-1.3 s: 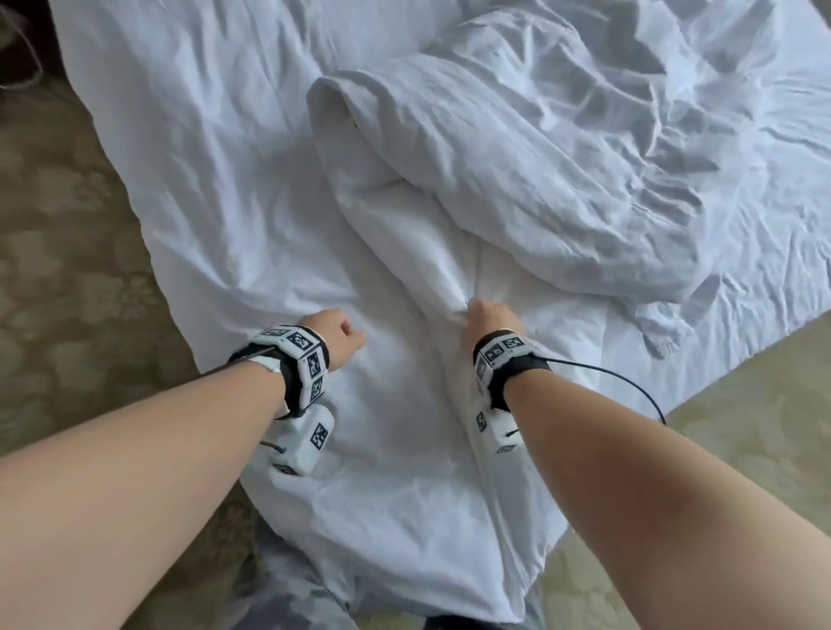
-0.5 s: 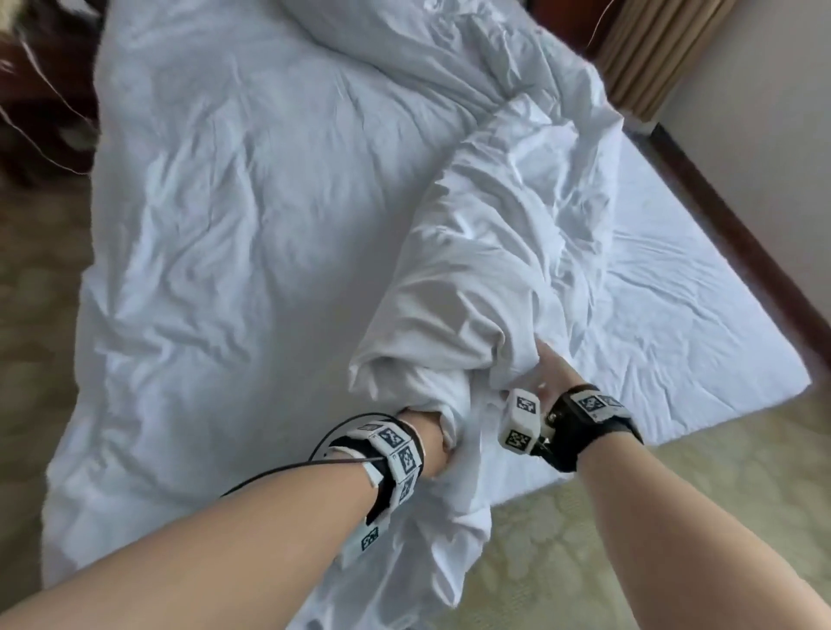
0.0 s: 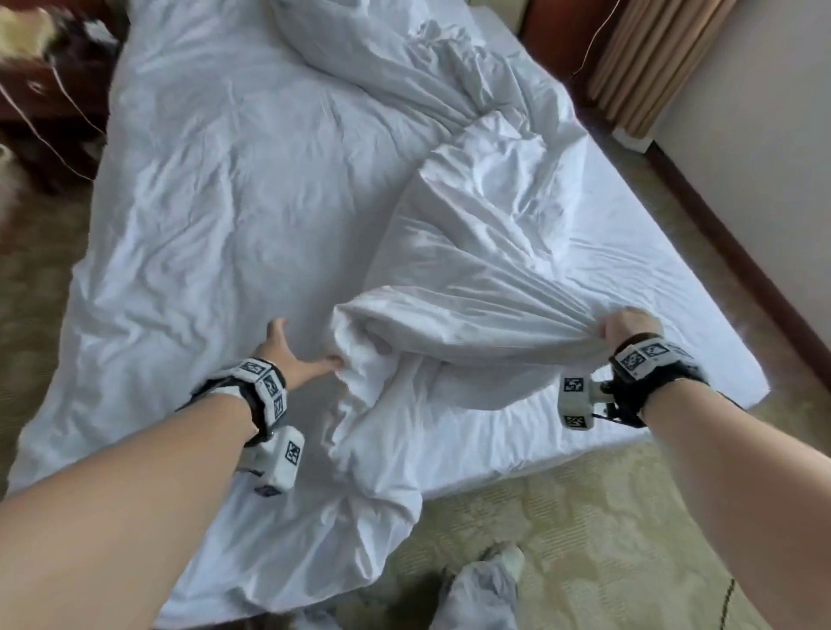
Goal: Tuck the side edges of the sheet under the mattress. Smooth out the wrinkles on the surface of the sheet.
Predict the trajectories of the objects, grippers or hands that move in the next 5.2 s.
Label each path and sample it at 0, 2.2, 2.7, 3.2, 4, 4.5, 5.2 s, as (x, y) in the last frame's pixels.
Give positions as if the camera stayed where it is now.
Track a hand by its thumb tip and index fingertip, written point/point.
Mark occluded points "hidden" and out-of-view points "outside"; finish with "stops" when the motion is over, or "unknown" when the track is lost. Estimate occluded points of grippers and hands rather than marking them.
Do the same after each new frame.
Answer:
white duvet in sheet cover: (338, 260) (776, 167) (469, 229) (469, 229) (433, 208) (453, 225) (591, 196)
left hand: (342, 363)/(288, 322) outside (826, 304)/(792, 300) (649, 326)/(622, 328) (532, 313)/(508, 299) (541, 359)/(519, 358) (724, 281)/(702, 292)

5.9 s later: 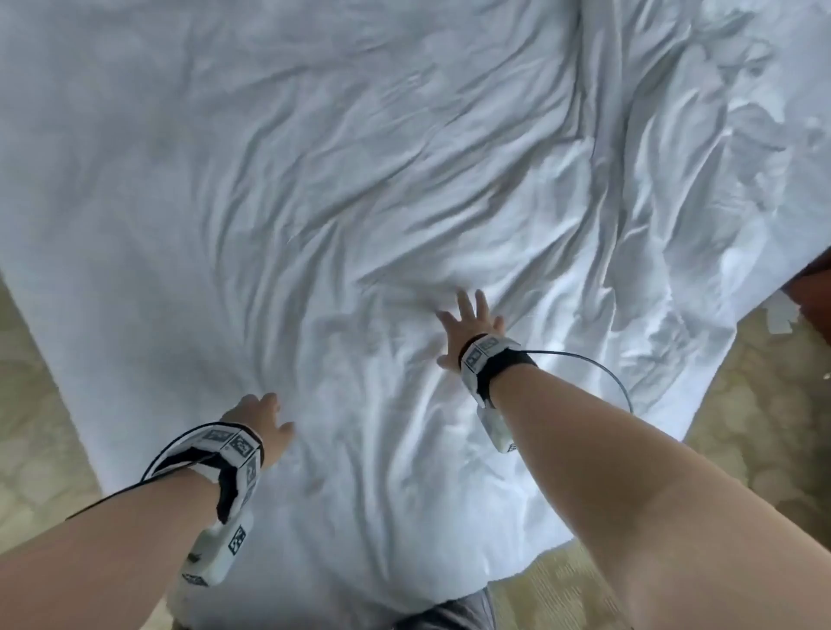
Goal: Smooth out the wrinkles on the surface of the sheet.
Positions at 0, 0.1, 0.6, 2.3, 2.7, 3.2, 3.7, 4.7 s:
white duvet in sheet cover: (403, 182) (417, 178) (441, 186) (677, 142) (732, 125) outside outside outside
left hand: (292, 419)/(276, 404) (323, 406)/(292, 381) (492, 427)/(479, 390) outside (793, 204)/(782, 222) outside outside outside
right hand: (446, 362)/(439, 316) (474, 381)/(463, 329) (549, 423)/(547, 415) outside outside outside outside outside

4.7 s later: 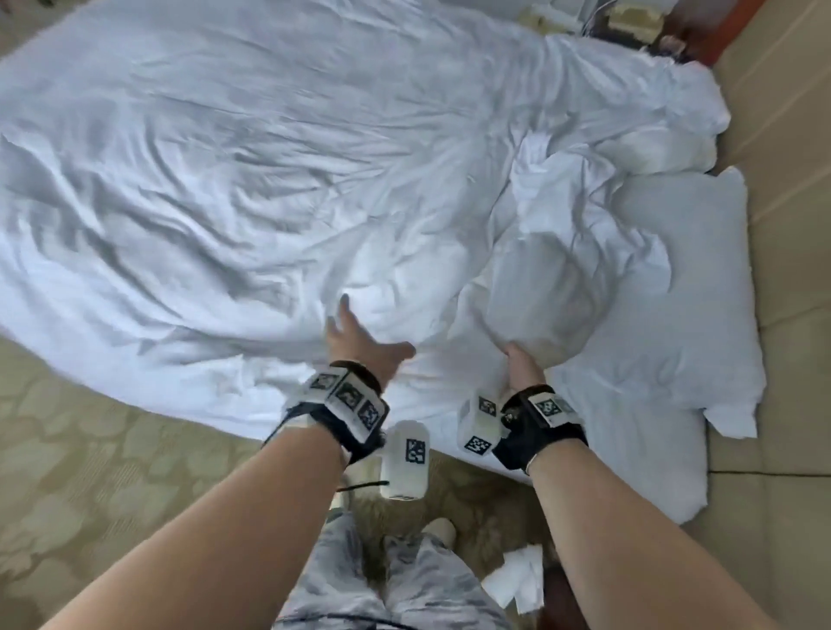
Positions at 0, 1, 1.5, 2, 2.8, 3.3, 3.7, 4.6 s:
white duvet in sheet cover: (325, 182) (478, 158) (575, 155) (586, 140) (747, 228) (630, 171) (648, 144) (617, 134)
left hand: (413, 347)/(345, 304) (533, 409)/(520, 387) (699, 350)/(683, 350) (712, 360)/(670, 342) (818, 453)/(780, 448) (670, 292)/(671, 296) (679, 249)/(673, 251) (629, 237)/(614, 226)
right hand: (495, 345)/(489, 350) (657, 307)/(645, 304) (803, 334)/(756, 346) outside outside (739, 302)/(768, 302) (756, 265)/(755, 267) (766, 206)/(775, 198)

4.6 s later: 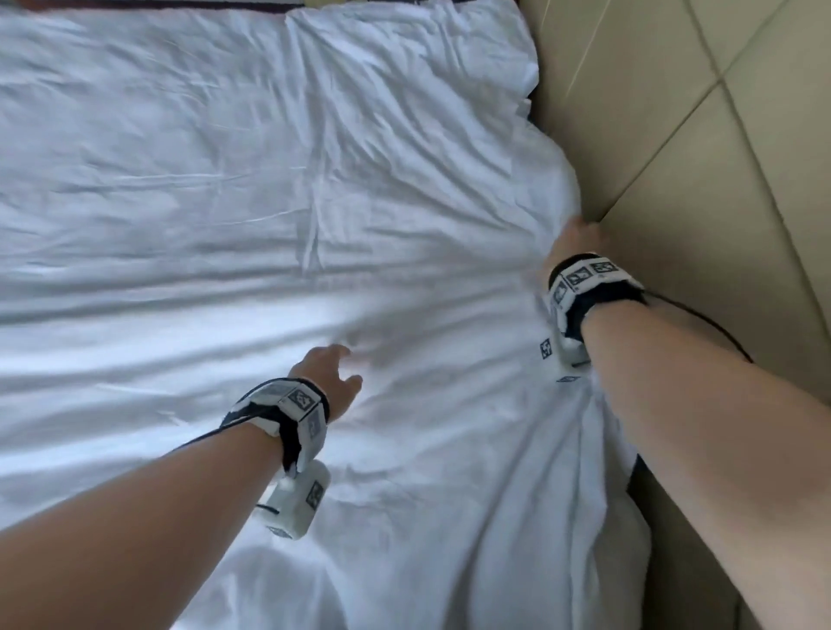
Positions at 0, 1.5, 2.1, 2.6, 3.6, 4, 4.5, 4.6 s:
white duvet in sheet cover: (247, 234) (200, 498) (176, 506) outside outside outside outside outside
left hand: (358, 374)/(346, 347) outside outside/(279, 622) outside outside outside outside outside
right hand: (558, 250)/(574, 226) outside outside (269, 553)/(303, 505) outside outside outside outside

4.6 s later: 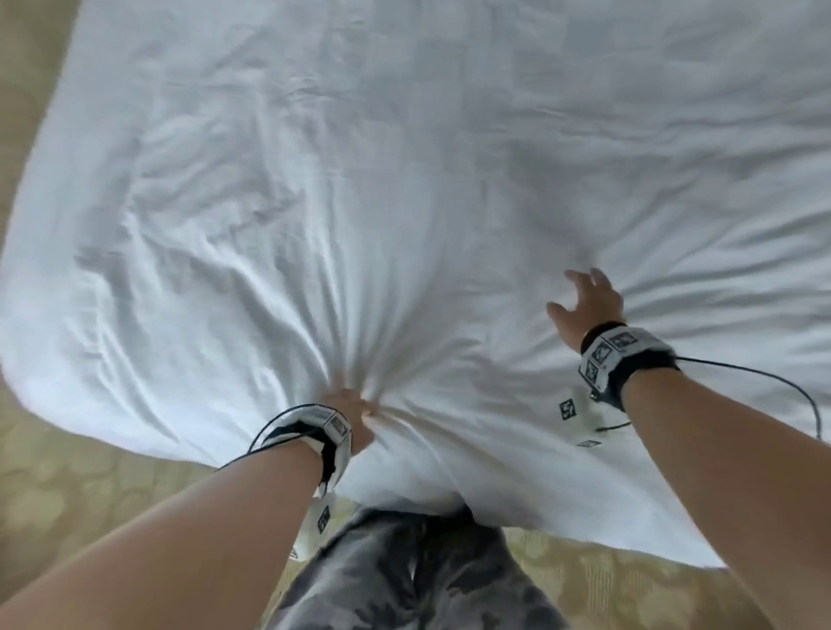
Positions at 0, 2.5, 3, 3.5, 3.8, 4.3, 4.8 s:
white duvet in sheet cover: (454, 156) hidden outside outside outside outside outside
right hand: (551, 306)/(567, 277) (303, 40)/(332, 46) (385, 47)/(410, 87) unknown

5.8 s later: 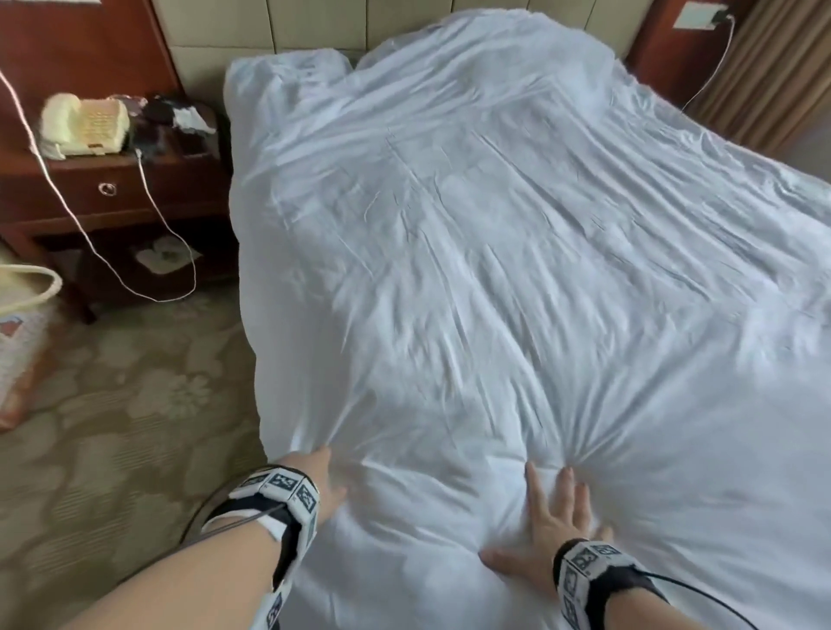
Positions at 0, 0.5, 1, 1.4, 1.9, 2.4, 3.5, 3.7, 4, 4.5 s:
white duvet in sheet cover: (545, 299) (581, 253) (606, 220) (558, 224) (481, 158) (526, 152) (518, 116) (513, 100) (517, 113) (530, 107)
left hand: (352, 487)/(332, 459) (459, 320)/(461, 280) (439, 320)/(452, 293) (449, 257)/(449, 246) (339, 223)/(332, 225) (432, 175)/(446, 175) (414, 92)/(409, 87) (469, 71)/(474, 62) (468, 97)/(476, 81) (460, 106)/(469, 98)

